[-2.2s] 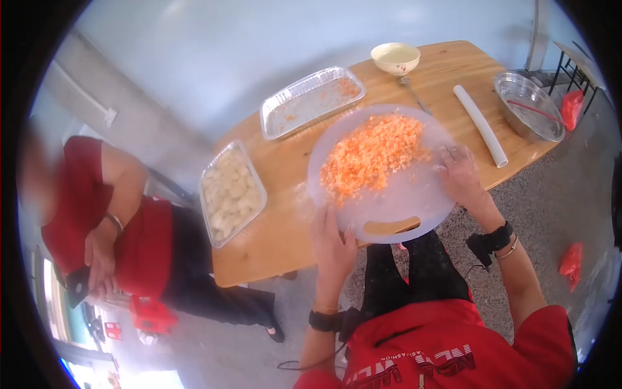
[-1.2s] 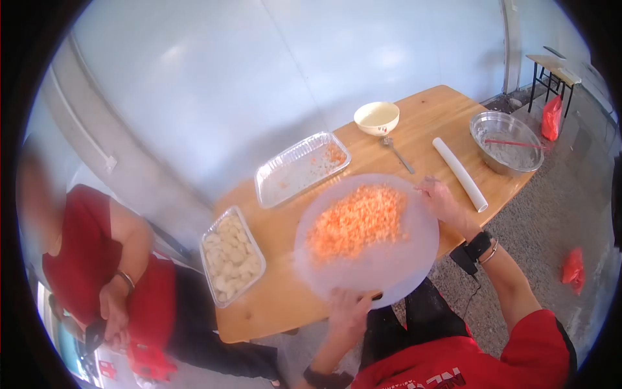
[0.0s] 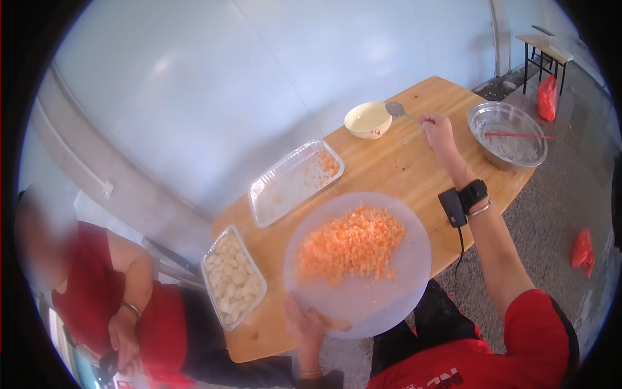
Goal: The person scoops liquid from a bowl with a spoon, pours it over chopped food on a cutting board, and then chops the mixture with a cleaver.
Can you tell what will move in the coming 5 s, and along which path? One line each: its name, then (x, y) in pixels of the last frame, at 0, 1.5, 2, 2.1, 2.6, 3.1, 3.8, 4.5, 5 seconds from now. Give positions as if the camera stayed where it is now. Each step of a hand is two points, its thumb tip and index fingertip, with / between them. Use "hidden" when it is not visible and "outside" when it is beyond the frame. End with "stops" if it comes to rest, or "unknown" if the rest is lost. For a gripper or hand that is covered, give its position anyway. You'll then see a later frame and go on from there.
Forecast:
metal spoon: (408, 115) (373, 126) stops
left hand: (310, 312)/(291, 293) (306, 316)/(290, 305) (292, 317)/(278, 309) (290, 315)/(281, 309) (285, 312)/(284, 312) (286, 312)/(285, 312) (288, 312)/(286, 315) (288, 310)/(288, 312) (283, 314)/(283, 319)
right hand: (424, 126)/(418, 121) (411, 182)/(405, 176) (415, 179)/(414, 172) (416, 176)/(414, 173) (416, 177)/(414, 172) (419, 175)/(416, 171) (416, 174)/(409, 165) (425, 180)/(419, 171) (410, 187)/(411, 186)

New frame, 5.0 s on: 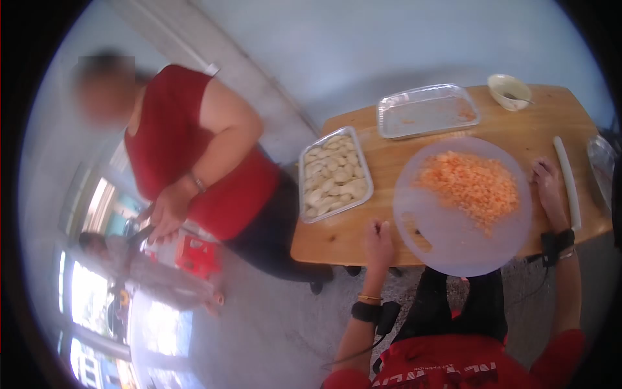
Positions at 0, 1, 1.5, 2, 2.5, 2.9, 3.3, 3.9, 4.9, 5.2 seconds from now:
cleaver with wooden handle: hidden hidden outside outside outside outside (384, 153) (481, 167) (450, 196) (459, 193)
left hand: (385, 222)/(382, 228) (385, 238)/(386, 242) (380, 219)/(385, 223) (433, 246)/(439, 248) (358, 316)/(364, 315) (376, 313)/(382, 313) (406, 280)/(414, 284) (432, 251)/(432, 247) (409, 236)/(407, 231) (409, 235)/(407, 229)
right hand: (535, 164)/(536, 164) (533, 173)/(529, 168) (531, 184)/(525, 179) (506, 213)/(498, 209) (366, 285)/(354, 274) (364, 217)/(345, 232) (405, 186)/(398, 182) (514, 197)/(508, 168) (484, 217)/(471, 195) (492, 219)/(480, 197)

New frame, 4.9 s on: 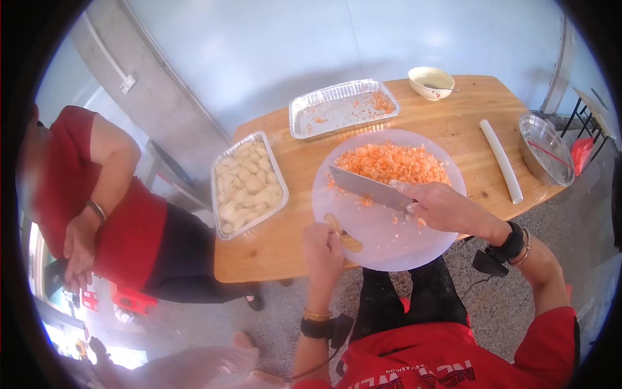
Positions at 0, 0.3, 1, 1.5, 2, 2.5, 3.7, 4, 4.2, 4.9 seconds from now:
cleaver with wooden handle: (374, 191) (384, 185) (389, 191) (382, 205) (397, 184) (398, 177) (380, 166) (374, 161) (372, 163) (369, 165)
right hand: (416, 206)/(398, 186) (426, 206)/(409, 186) (435, 212)/(417, 189) (428, 216)/(409, 194) (442, 203)/(426, 181) (441, 193)/(425, 173) (420, 184)/(407, 167) (410, 176)/(400, 162) (405, 174)/(397, 158) (402, 178)/(390, 162)

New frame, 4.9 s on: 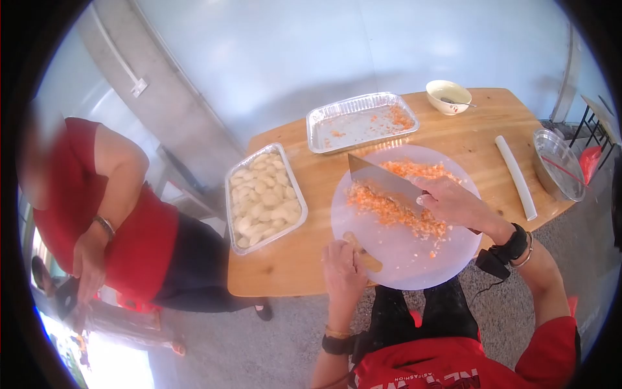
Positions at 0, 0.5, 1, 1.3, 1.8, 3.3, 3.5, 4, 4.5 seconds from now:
cleaver with wooden handle: (391, 184) (389, 181) (387, 184) (383, 190) (380, 197) (399, 178) (403, 180) (398, 181) (400, 168)
right hand: (424, 199)/(412, 182) (419, 193)/(409, 178) (420, 197)/(410, 181) (421, 202)/(405, 186) (418, 209)/(403, 192) (435, 192)/(428, 182) (435, 195)/(427, 183) (432, 195)/(424, 181) (431, 191)/(424, 178)

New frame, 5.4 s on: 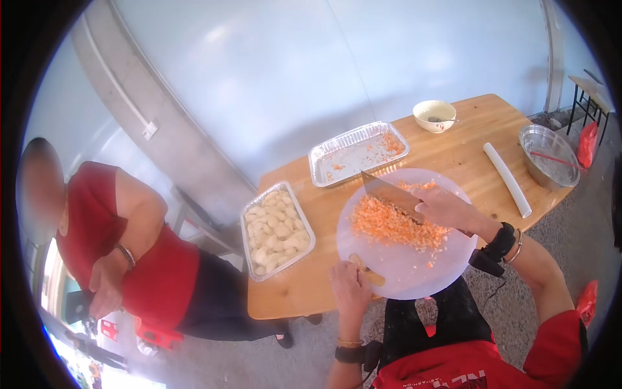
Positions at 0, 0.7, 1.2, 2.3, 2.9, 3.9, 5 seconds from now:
cleaver with wooden handle: (396, 197) (397, 200) (396, 198) (393, 194) (403, 184) (401, 189) (410, 188)
left hand: (360, 272)/(358, 271) (355, 270)/(351, 264) (360, 239)/(355, 233) stops
right hand: (422, 208)/(414, 197) (425, 219)/(414, 203) (425, 214)/(411, 193) (424, 213)/(410, 190) (432, 203)/(421, 183) (432, 205)/(418, 183) (439, 201)/(426, 179)

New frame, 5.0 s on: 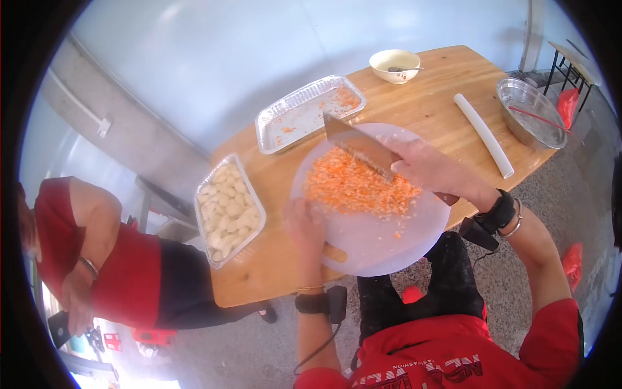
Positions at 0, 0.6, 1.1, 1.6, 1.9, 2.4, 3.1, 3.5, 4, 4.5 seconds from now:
cleaver with wooden handle: (364, 148) (368, 136) (367, 148) (367, 140) (369, 146) (375, 176) (363, 208) (373, 208) (385, 158) (383, 160)
right hand: (402, 162)/(384, 136) (404, 157)/(386, 133) (406, 166)/(390, 143) (408, 168)/(392, 142) (414, 173)/(397, 147) (426, 198)/(406, 168) (418, 224)/(391, 199) (428, 231)/(402, 203) (435, 190)/(415, 163) (429, 185)/(411, 163)

